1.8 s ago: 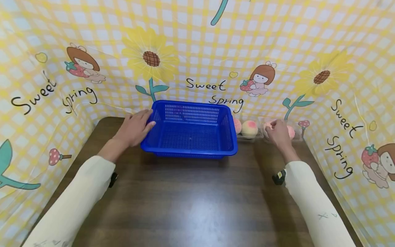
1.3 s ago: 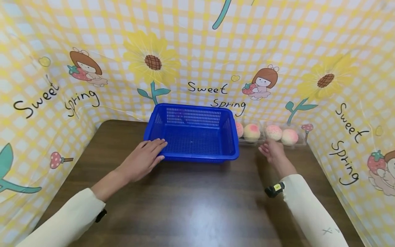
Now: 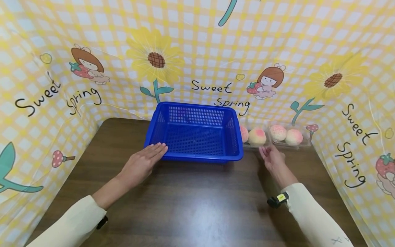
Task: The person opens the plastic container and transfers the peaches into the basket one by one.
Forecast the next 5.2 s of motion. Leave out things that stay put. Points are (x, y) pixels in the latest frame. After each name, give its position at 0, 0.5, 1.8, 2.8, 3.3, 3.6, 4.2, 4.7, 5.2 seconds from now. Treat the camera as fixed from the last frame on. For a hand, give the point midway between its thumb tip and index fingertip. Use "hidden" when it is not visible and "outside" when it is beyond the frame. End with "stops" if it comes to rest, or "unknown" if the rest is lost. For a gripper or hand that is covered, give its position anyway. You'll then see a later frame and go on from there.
clear plastic clamshell container: (253, 137) (255, 143) (257, 165) (257, 168) (257, 169) (257, 169) (260, 178) (243, 186) (215, 185)
yellow peach with pink tip: (257, 137) (259, 144) (264, 166) (265, 170) (265, 169) (264, 170) (267, 180) (252, 189) (226, 185)
pink peach: (244, 134) (245, 142) (246, 163) (246, 166) (246, 165) (246, 165) (247, 174) (231, 182) (204, 181)
left hand: (156, 154) (156, 154) (159, 153) (218, 171) (227, 168) (229, 166) (230, 176) (213, 183) (185, 186)
right hand: (260, 145) (264, 153) (270, 177) (272, 167) (271, 168) (271, 168) (275, 179) (261, 189) (234, 184)

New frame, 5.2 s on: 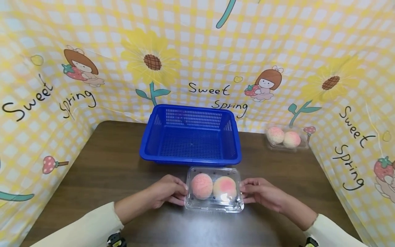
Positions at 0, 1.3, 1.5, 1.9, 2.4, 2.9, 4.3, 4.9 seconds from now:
clear plastic clamshell container: (214, 189) (199, 187) stops
yellow peach with pink tip: (225, 189) (209, 187) (209, 186) (211, 185) stops
pink peach: (202, 186) (188, 183) (188, 176) (187, 181) stops
left hand: (182, 190) (171, 183) (190, 191) (202, 199) (204, 199) (203, 198) (209, 192) (210, 192)
right hand: (233, 188) (220, 189) (219, 195) stops

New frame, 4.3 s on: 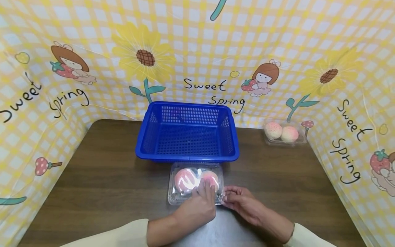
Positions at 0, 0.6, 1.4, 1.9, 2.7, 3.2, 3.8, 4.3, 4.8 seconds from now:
clear plastic clamshell container: (196, 184) (197, 184) (199, 184) (201, 192) (196, 192) (195, 190) stops
yellow peach with pink tip: (209, 180) (208, 181) (210, 181) (209, 183) (197, 180) (195, 178) stops
pink peach: (185, 180) (186, 180) (184, 177) (191, 195) (194, 200) (195, 198) stops
left hand: (207, 191) (207, 191) (195, 191) (178, 200) (191, 211) (193, 205) (196, 204) stops
right hand: (215, 193) (215, 194) (219, 191) (221, 183) (213, 192) (211, 201) stops

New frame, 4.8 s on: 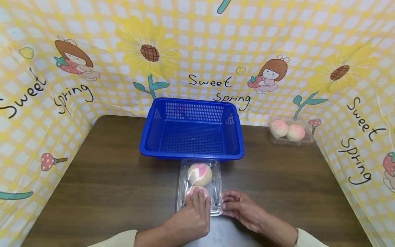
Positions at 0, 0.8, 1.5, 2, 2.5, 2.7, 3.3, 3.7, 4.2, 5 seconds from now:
clear plastic clamshell container: (199, 187) (200, 190) (191, 192) (185, 191) stops
left hand: (202, 204) (196, 208) (153, 213) (143, 209) (139, 204) (138, 200) (144, 154) (154, 146) (152, 151) (153, 151)
right hand: (214, 201) (216, 206) (219, 209) (218, 209) (218, 206) (219, 205) (217, 186) (204, 181) (199, 176) (197, 177)

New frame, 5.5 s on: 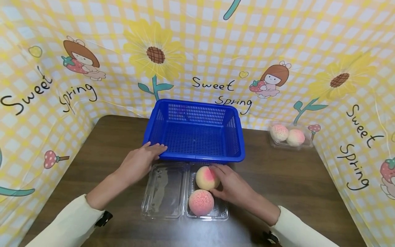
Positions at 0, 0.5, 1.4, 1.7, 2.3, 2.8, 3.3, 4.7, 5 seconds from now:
yellow peach with pink tip: (207, 178) (212, 179) (214, 151) (206, 134) (194, 108) (182, 101) (172, 113) (171, 122) (172, 122)
right hand: (203, 178) (208, 180) (209, 153) (201, 134) (188, 109) (177, 103) (166, 112) (165, 120) (164, 119)

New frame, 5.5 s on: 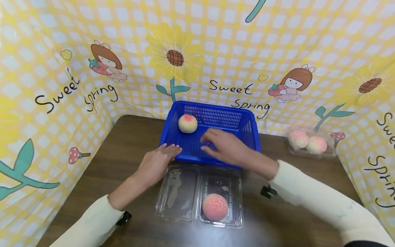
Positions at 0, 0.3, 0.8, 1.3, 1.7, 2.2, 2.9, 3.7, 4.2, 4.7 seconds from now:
pink peach: (215, 207) (215, 207) (214, 207) (216, 205) (217, 204) (217, 196) (219, 179) (225, 150) (223, 125) (218, 113)
right hand: (195, 146) (208, 181) (205, 206) (208, 205) (209, 204) (210, 196) (211, 180) (218, 150) (215, 126) (210, 114)

